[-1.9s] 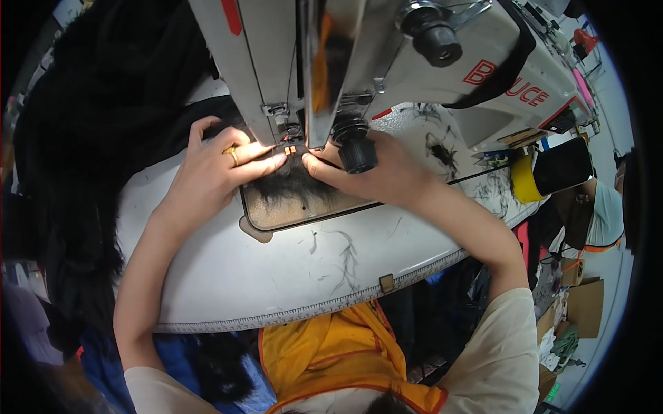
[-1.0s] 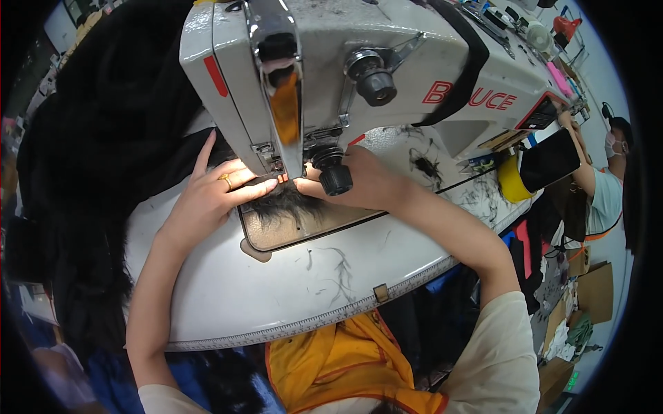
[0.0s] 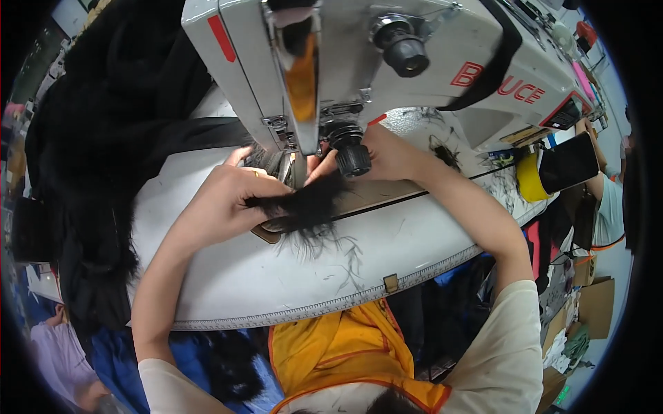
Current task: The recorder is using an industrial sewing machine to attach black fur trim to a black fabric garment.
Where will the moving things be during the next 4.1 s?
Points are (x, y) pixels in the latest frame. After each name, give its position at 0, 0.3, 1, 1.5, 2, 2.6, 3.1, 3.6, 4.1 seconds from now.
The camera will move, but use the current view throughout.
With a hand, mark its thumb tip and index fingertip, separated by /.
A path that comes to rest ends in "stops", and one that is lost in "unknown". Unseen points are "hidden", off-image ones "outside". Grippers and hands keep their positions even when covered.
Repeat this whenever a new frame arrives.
black fur trim strip: (306, 204) (300, 201) (304, 199) (303, 197) (294, 172) (295, 184) (296, 183) (293, 184) (288, 179)
left hand: (278, 215)/(284, 199) (260, 201)/(276, 186) (263, 200)/(284, 182) (274, 209)/(283, 190) (258, 171)/(272, 159) (258, 171)/(278, 158) (260, 177)/(282, 160) (252, 181)/(284, 165) (252, 194)/(278, 164)
right hand: (340, 183)/(326, 166) (341, 167)/(333, 152) (330, 191)/(311, 166) (339, 184)/(316, 166) (337, 151)/(328, 145) (342, 161)/(306, 158) (346, 164)/(351, 166) (319, 166)/(335, 158) (333, 162)/(312, 154)

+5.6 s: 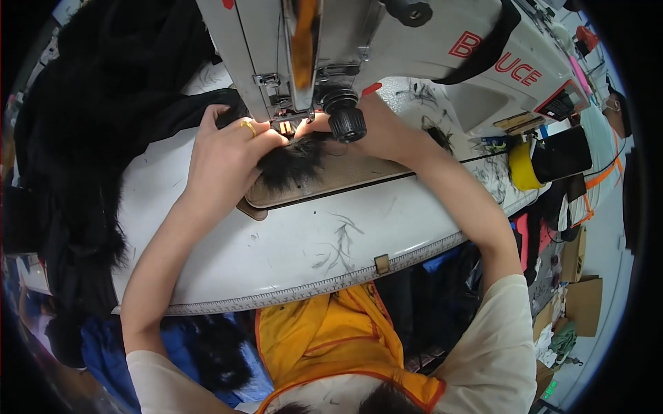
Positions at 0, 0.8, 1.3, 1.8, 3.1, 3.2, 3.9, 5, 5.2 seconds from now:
black fur trim strip: (290, 162) (286, 163) (288, 162) (289, 154) (161, 305) (187, 353) hidden hidden hidden
black garment with fur trim: (104, 109) (107, 104) (106, 97) (104, 97) (82, 143) (92, 109) (157, 245) (199, 362) (312, 391)
left hand: (269, 158)/(275, 146) (250, 157)/(275, 149) (248, 152)/(277, 146) (252, 142)/(271, 131) (152, 310)/(137, 287) (154, 336)/(152, 312) (207, 326)/(212, 303) (312, 372)/(310, 332) (348, 393)/(369, 356)
right hand: (318, 149)/(311, 131) (339, 144)/(345, 139) (335, 143)/(339, 135) (338, 142)/(342, 134) (240, 245)/(205, 220) (132, 145)/(132, 65) (239, 364)/(212, 343) (325, 407)/(290, 386) (371, 400)/(452, 372)

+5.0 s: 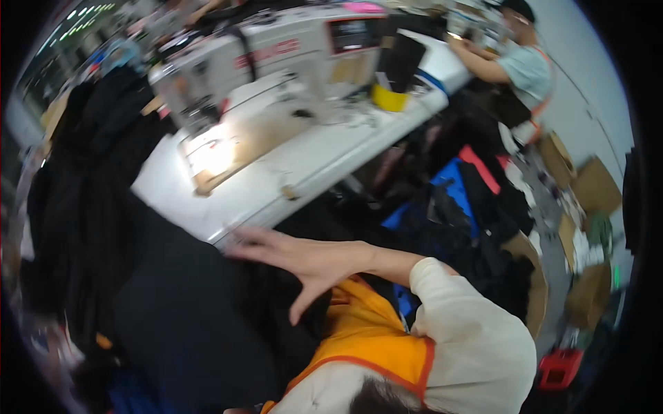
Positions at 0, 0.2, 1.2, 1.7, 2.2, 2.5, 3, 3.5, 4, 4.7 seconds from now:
black garment with fur trim: (186, 310) (263, 291) hidden hidden hidden hidden hidden hidden hidden hidden
dark blue thread cone: hidden hidden hidden hidden (173, 226) (75, 326) (54, 301) (34, 269) (16, 230) hidden
black zippered jacket: hidden hidden hidden (83, 213) (83, 213) (83, 213) (83, 213) (93, 188) (68, 198) (113, 216)
left hand: (305, 334)/(292, 300) (338, 334)/(339, 289) (330, 260)/(337, 242) (282, 275)/(281, 257) (202, 229)/(199, 204) (63, 327)/(65, 311) (70, 289)/(69, 282) (117, 200)/(110, 200) (40, 164)/(41, 158) (119, 210)/(117, 194)
right hand: (295, 326)/(237, 277) (326, 295)/(327, 194) (459, 111)/(460, 99) (385, 160)/(374, 150) (226, 237)/(210, 182) (216, 267)/(188, 260) (246, 224)/(232, 230) (233, 230)/(221, 235) (228, 236)/(214, 238) (180, 268)/(156, 247)

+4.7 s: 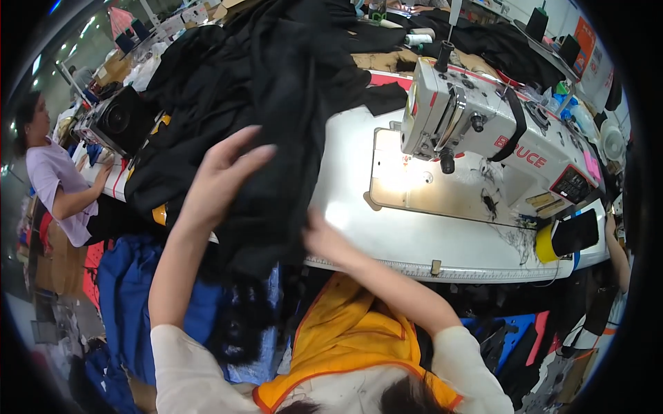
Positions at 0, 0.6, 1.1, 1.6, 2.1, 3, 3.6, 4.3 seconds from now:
black zippered jacket: (269, 155) (313, 178) (304, 188) (320, 185) (296, 197) (282, 178) (291, 182) (266, 163)
left hand: (283, 159)/(287, 135) (308, 270)/(330, 244) (314, 279)/(326, 248) (276, 247)/(283, 216) (216, 280)/(206, 262) (280, 271)/(278, 257) (236, 315)/(246, 275) (219, 117)/(208, 99)
right hand: (294, 241)/(284, 204) (333, 307)/(331, 295) (352, 273)/(330, 235) (331, 283)/(317, 264) (366, 289)/(344, 257) (297, 257)/(302, 247) (314, 104)/(317, 101) (327, 284)/(308, 275)

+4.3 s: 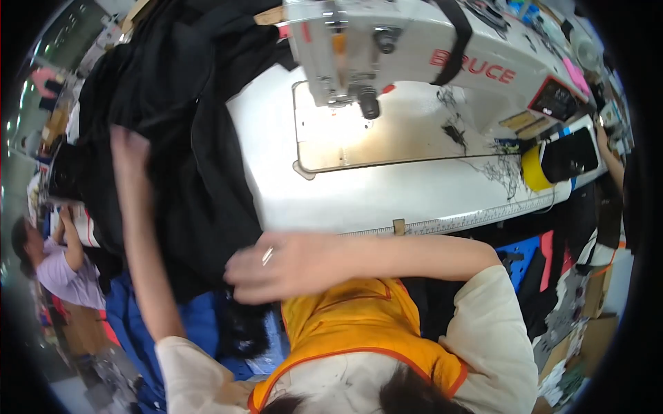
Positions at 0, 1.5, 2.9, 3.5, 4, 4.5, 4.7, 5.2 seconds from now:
black zippered jacket: (192, 166) (213, 115) (231, 147) (237, 164) (223, 194) (200, 101) (202, 97) (216, 100)
left hand: (129, 144)/(118, 129) (299, 109)/(306, 94) (314, 270)/(315, 252) (211, 248)/(170, 215) (180, 284)/(178, 269) (194, 100)/(198, 91) (185, 83)/(188, 73) (182, 95)/(183, 83)
right hand: (278, 277)/(253, 274) (333, 187)/(315, 152) (281, 126)/(271, 111) (370, 145)/(347, 134) (357, 259)/(341, 229) (234, 207)/(225, 211) (255, 214)/(241, 196) (287, 252)/(272, 239)

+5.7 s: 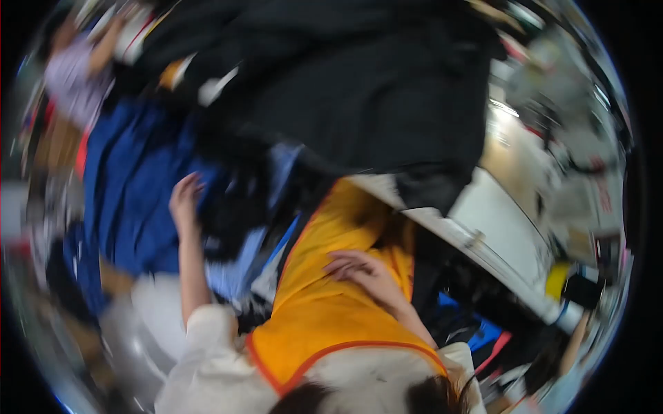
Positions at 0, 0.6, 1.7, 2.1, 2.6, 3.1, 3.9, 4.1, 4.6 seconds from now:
black fur trim strip: (233, 207) (211, 203) (455, 322) (503, 335) (547, 318) (338, 201) (152, 137) (121, 94) (159, 121)
small round metal piece: hidden hidden hidden hidden (543, 268) (472, 214) (244, 105) (145, 51) hidden
left hand: (191, 182)/(193, 174) (205, 210)/(203, 205) (335, 147)/(353, 149) (352, 164)/(369, 174) (361, 177)/(369, 196) (400, 210)/(405, 216) (184, 87)/(197, 85) (142, 58)/(154, 56) (99, 78)/(96, 79)
right hand: (347, 273)/(331, 254) (343, 271)/(331, 261) (445, 320)/(445, 320) (487, 286)/(493, 277) (503, 266)/(515, 254) (525, 247)/(535, 234) (230, 195)/(234, 139) (222, 183)/(222, 141) (233, 187)/(218, 164)

